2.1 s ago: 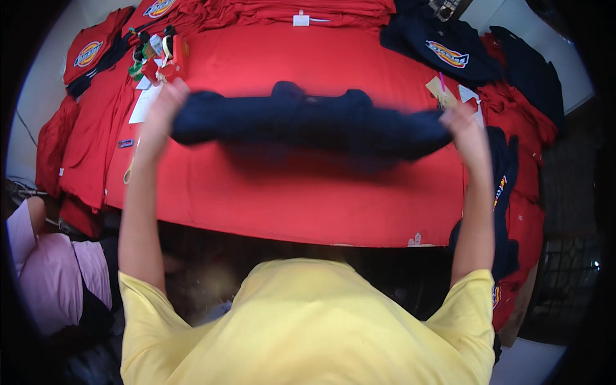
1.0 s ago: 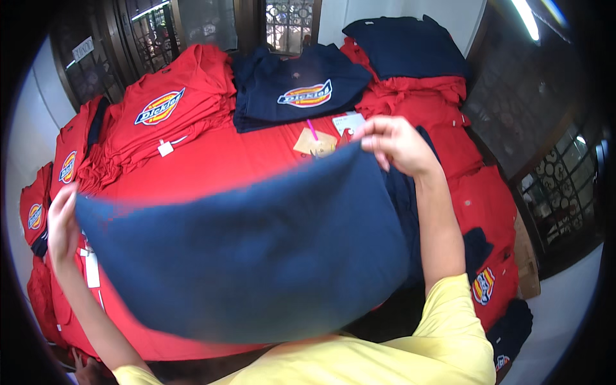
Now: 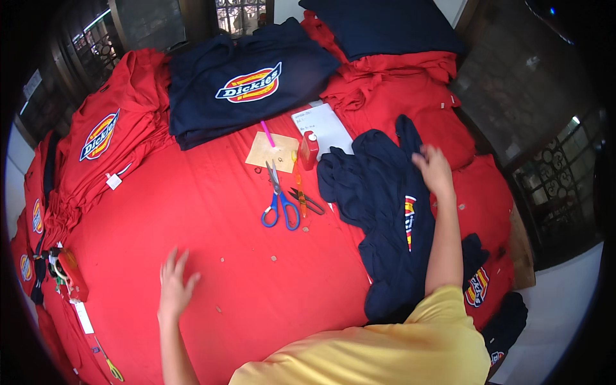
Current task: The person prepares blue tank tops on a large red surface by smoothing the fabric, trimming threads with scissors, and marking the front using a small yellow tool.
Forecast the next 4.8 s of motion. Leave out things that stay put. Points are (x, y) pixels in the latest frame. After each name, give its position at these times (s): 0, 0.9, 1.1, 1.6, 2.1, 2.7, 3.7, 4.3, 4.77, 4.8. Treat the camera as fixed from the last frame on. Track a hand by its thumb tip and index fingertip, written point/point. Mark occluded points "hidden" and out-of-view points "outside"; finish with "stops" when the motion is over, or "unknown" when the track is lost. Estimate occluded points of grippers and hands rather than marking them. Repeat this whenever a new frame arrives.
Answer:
navy tank top with logo: (399, 207) outside outside (200, 336) (207, 384) outside (183, 336) (189, 317) (185, 326) (185, 327)
left hand: (197, 277)/(184, 252) (214, 362)/(208, 340) outside (133, 312)/(127, 311) outside outside (114, 295)/(115, 275) (110, 260)/(121, 252) (115, 288)/(131, 286) (118, 292)/(134, 292)
right hand: (416, 157)/(424, 150) outside (282, 326)/(252, 322) (186, 258)/(181, 255) outside (260, 377)/(251, 372) (227, 222)/(211, 220) (207, 197)/(196, 209) (202, 230)/(201, 239) (201, 236)/(200, 244)

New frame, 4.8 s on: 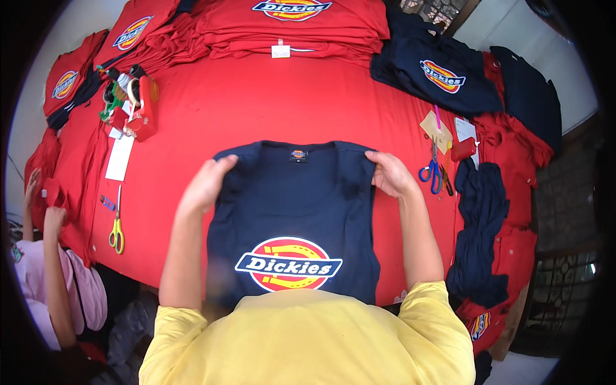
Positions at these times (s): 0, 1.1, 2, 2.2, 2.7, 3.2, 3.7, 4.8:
navy tank top with logo: (293, 231) (294, 235) (292, 227) (288, 233) (292, 236) (309, 239) (309, 241) (268, 246)
left hand: (232, 153)/(245, 164) (277, 234)/(295, 213) (202, 141)/(226, 148) (202, 198)/(212, 195) (283, 274)/(272, 246) (240, 270)/(253, 264) (251, 276)/(246, 271) (239, 244)/(234, 239)
right hand: (368, 155)/(354, 161) (354, 241)/(320, 215) (369, 142)/(359, 149) (372, 136)/(376, 143) (275, 156)/(266, 150) (279, 283)/(281, 276) (318, 261)/(320, 256) (291, 248)/(286, 243)

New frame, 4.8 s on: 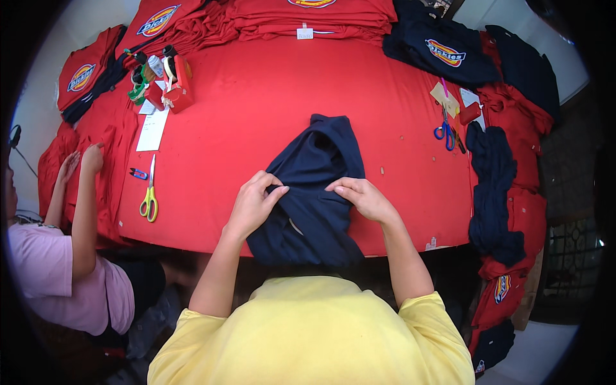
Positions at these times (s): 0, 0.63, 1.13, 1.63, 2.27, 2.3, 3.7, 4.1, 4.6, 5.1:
navy tank top with logo: (308, 197) (338, 227) (319, 127) (323, 123) (324, 129) (325, 133) (324, 136) (328, 135) (329, 132) (252, 135)
left hand: (285, 190)/(279, 187) (197, 238)/(192, 229) (278, 167)/(260, 135) (258, 189)/(254, 166) (215, 196)/(215, 191) (217, 199)/(217, 193) (231, 181)/(226, 157) (249, 185)/(244, 152) (332, 175)/(333, 164) (48, 161)/(38, 127)
right hand: (333, 191)/(327, 190) (487, 196)/(479, 196) (385, 149)/(399, 129) (375, 185)/(371, 165) (421, 190)/(420, 187) (423, 193)/(423, 191) (423, 177)/(425, 181) (422, 177)/(425, 180) (333, 219)/(326, 204) (448, 180)/(451, 165)

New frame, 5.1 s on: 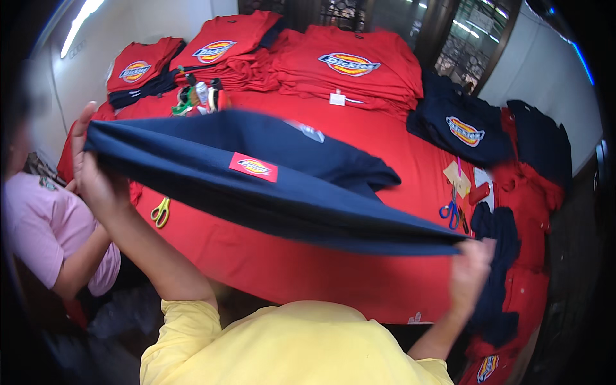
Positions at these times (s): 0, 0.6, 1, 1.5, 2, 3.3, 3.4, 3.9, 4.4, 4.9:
navy tank top with logo: (269, 178) (363, 93) (323, 210) (329, 216) (326, 233) (326, 221) (321, 221) (269, 216) (320, 192) (344, 205)
left hand: (106, 126)/(106, 96) (118, 75)/(129, 54) (214, 252)/(220, 244) (300, 245)/(310, 228) (291, 275)/(299, 256) (263, 220)/(255, 198) (237, 248)/(222, 228) (177, 234)/(169, 232) (379, 286)/(388, 258) (317, 241)/(319, 217)
right hand: (443, 258)/(449, 245) (535, 200)/(559, 195) (402, 311)/(404, 306) (335, 260)/(338, 243) (339, 291)/(342, 274) (364, 172)/(361, 164) (355, 154)/(349, 148) (309, 106)/(304, 88) (430, 128)/(436, 118) (379, 244)/(380, 227)

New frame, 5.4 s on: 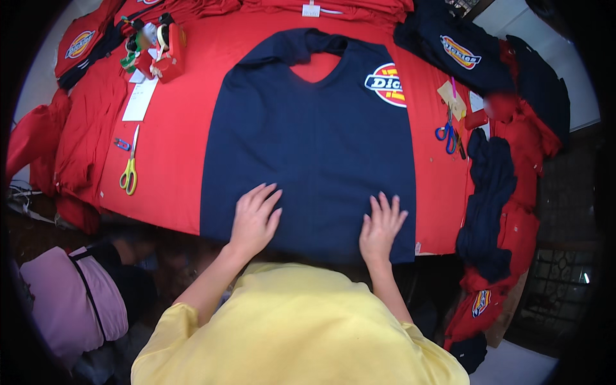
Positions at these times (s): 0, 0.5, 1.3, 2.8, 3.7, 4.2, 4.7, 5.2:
red squeeze bottle: (476, 119) (476, 119) (476, 119) (343, 99) (341, 111) (431, 106) (481, 131) (477, 123)
left hand: (282, 213)/(282, 187) (302, 101)/(305, 83) (302, 103)/(304, 86) (312, 115)/(299, 87) (312, 115)/(299, 87) (305, 117)/(295, 86) unknown
right hand: (364, 216)/(372, 196) (324, 108)/(323, 88) (321, 99)/(327, 81) (341, 86)/(339, 86) (330, 102)/(334, 102) (444, 107)/(446, 103) (480, 129)/(488, 137) (450, 114)/(448, 110)

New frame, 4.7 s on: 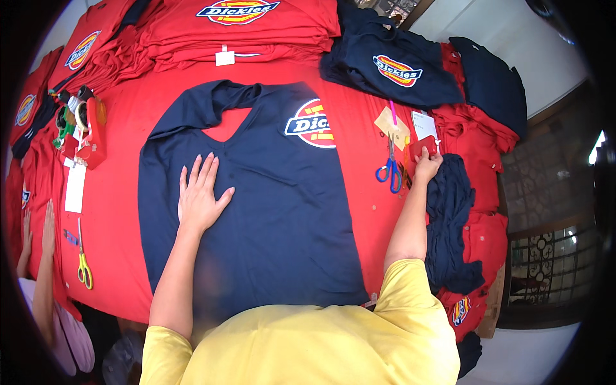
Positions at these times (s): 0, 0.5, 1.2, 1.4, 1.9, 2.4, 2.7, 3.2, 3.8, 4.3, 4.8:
yellow toothbrush: hidden (387, 136) (241, 167) (237, 141) (239, 148) (239, 175) (231, 151) (234, 168) (234, 162) (241, 170) (388, 149)
right hand: (422, 146)/(433, 151) (386, 145)/(384, 140) (250, 162)/(262, 162) (249, 140)/(261, 140) (252, 150)/(250, 141) (260, 182)/(243, 162) (249, 171)/(232, 150) (250, 181)/(235, 158) (251, 179)/(236, 157) (257, 193)/(244, 174) (391, 175)/(396, 153)

